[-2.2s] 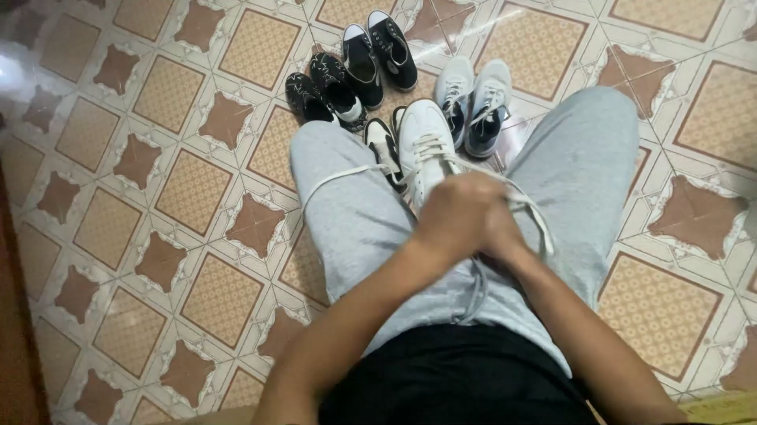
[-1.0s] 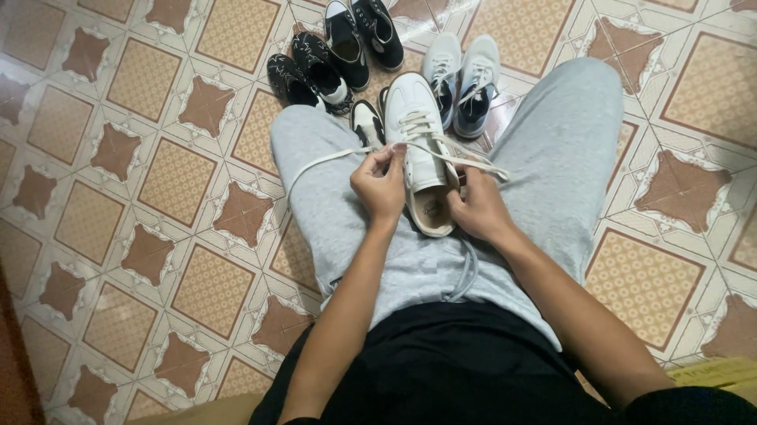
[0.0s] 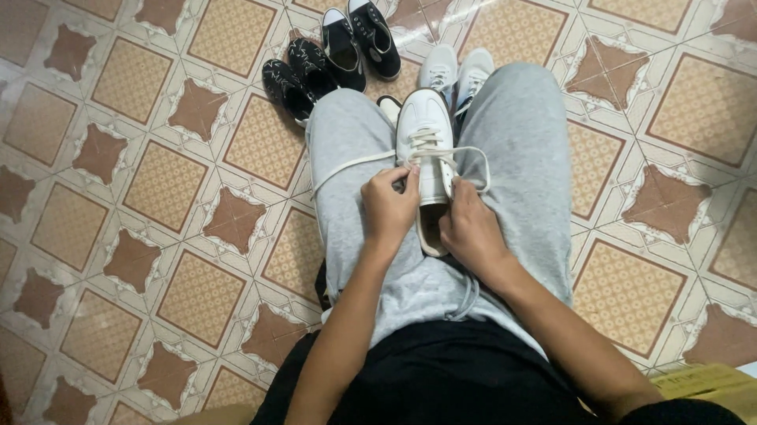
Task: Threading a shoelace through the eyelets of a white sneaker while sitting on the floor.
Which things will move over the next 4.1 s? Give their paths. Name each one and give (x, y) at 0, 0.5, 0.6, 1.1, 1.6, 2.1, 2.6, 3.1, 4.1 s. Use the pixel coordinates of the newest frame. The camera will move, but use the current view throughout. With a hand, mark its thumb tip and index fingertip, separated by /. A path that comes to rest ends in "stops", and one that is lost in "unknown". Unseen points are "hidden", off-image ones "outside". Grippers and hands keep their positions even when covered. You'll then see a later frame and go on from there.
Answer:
white flat shoelace: (429, 152) (425, 152) (424, 151) (427, 152) (429, 156) (430, 169) (430, 173) (431, 181) (413, 162)
left hand: (415, 168)/(414, 171) (414, 169)/(413, 176) (412, 169)/(413, 172) (412, 167)/(415, 160) (410, 164)/(416, 160) (413, 161)/(409, 166) (410, 183)/(410, 180) (406, 203)/(414, 193) (380, 137)/(376, 155)
right hand: (450, 217)/(453, 182) (428, 184)/(427, 171) (422, 178)/(422, 169) (423, 179)/(427, 178) (428, 183)/(434, 183) (439, 201)/(442, 207) (445, 215)/(447, 214) (443, 215)/(446, 215) (442, 221)/(445, 221)

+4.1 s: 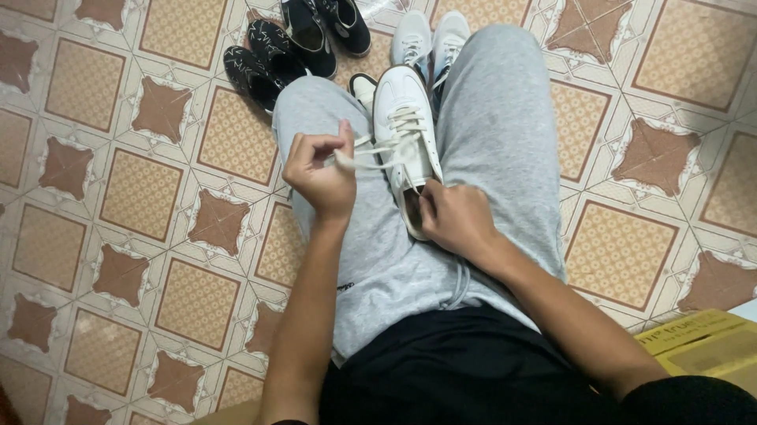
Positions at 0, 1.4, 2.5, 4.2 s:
white flat shoelace: (384, 146) (391, 143) (410, 153) (423, 154)
left hand: (346, 123)/(343, 144) (344, 113)/(355, 102) (384, 132)/(376, 145) (401, 160)/(402, 136)
right hand: (424, 202)/(429, 201) (450, 197)/(455, 199) (538, 255)/(538, 262) unknown

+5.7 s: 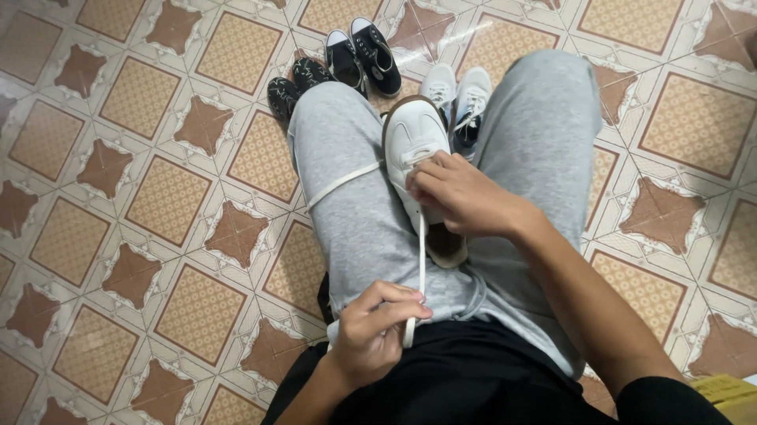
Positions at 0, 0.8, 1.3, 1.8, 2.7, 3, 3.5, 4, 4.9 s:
white sneaker with brown sole: (420, 165) (430, 168) (430, 168) (432, 157) (439, 160) (439, 160) (439, 160) (439, 160) (430, 158)
white flat shoelace: (420, 201) (431, 175) (458, 186) (481, 195) (459, 210) (447, 216) (431, 186) (439, 206) (426, 175)
left hand: (411, 313)/(427, 312) (393, 300)/(412, 289) (406, 215)/(420, 189) (485, 185)/(470, 188) (483, 183)/(480, 179) (453, 190)/(464, 188) (453, 216)/(461, 242) (408, 211)/(414, 236) (447, 197)/(446, 186)
right hand: (424, 199)/(418, 196) (581, 238)/(586, 241) unknown

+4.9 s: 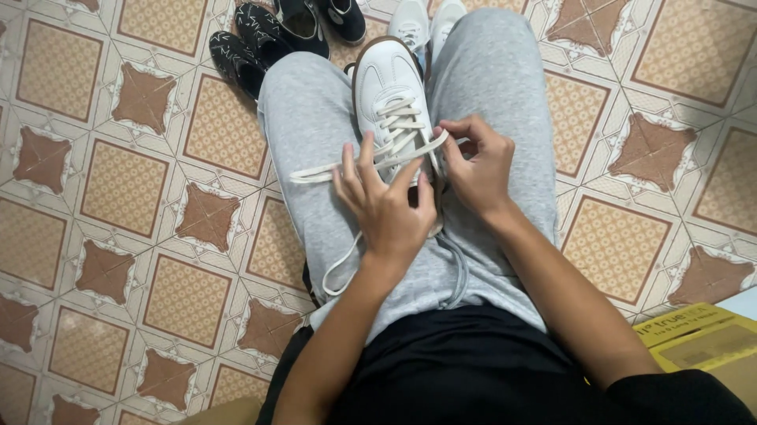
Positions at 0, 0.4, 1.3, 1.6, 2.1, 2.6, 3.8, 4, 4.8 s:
white flat shoelace: (396, 153) (405, 133) (407, 134) (398, 154) (397, 165) (394, 183) (383, 195) (385, 223) (408, 141)
left hand: (422, 176)/(420, 164) (427, 158)/(420, 147) (423, 154)/(418, 155) (410, 187)/(405, 186) (374, 257)/(370, 258) (242, 403)/(237, 407) outside outside (389, 205)/(382, 206)
right hand: (436, 128)/(441, 122) (434, 133)/(440, 126) (431, 135)/(434, 126) (435, 128)/(437, 124) (433, 137)/(434, 134) (430, 134)/(431, 129) (404, 188)/(401, 167) (398, 219)/(397, 210) (433, 323)/(448, 314)

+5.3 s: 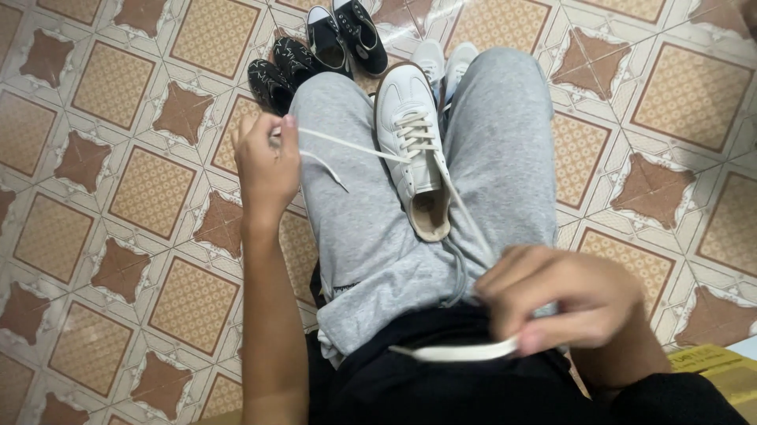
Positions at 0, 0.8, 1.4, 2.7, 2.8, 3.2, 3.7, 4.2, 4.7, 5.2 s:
left hand: (288, 118)/(289, 142) (432, 200)/(431, 190) (408, 177)/(409, 169) (403, 160)/(400, 157) (404, 161)/(401, 158) (407, 163)/(406, 161) (407, 165)/(406, 161) (404, 162)/(404, 159) stops
right hand: (519, 339)/(525, 352) (435, 194)/(441, 215) (429, 178)/(430, 184) (419, 177)/(419, 168) (419, 176)/(418, 167) (417, 172)/(417, 164) (411, 166)/(414, 166) (426, 174)/(431, 178) (436, 190)/(441, 193) (464, 209)/(467, 214)

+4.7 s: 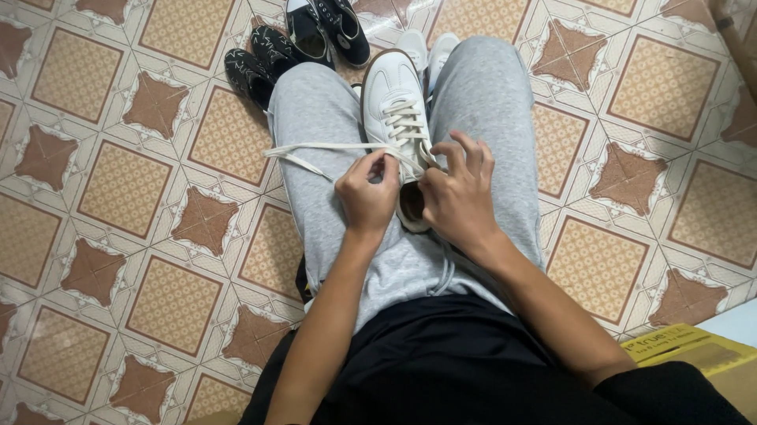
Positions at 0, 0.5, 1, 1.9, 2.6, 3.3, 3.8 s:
white flat shoelace: (400, 148) (403, 155) (403, 153) (406, 166) (413, 165) (403, 164) (373, 173)
left hand: (386, 155)/(387, 150) (385, 156)/(383, 149) (381, 157)/(381, 148) (389, 167)/(385, 157) (400, 172)/(401, 172) (416, 204)/(421, 192) (302, 240)/(327, 253)
right hand: (421, 182)/(426, 186) (449, 201)/(453, 206) (500, 239)/(502, 248) (628, 308)/(634, 303) (707, 303)/(715, 303) (612, 380)/(579, 373) (391, 165)/(393, 151)

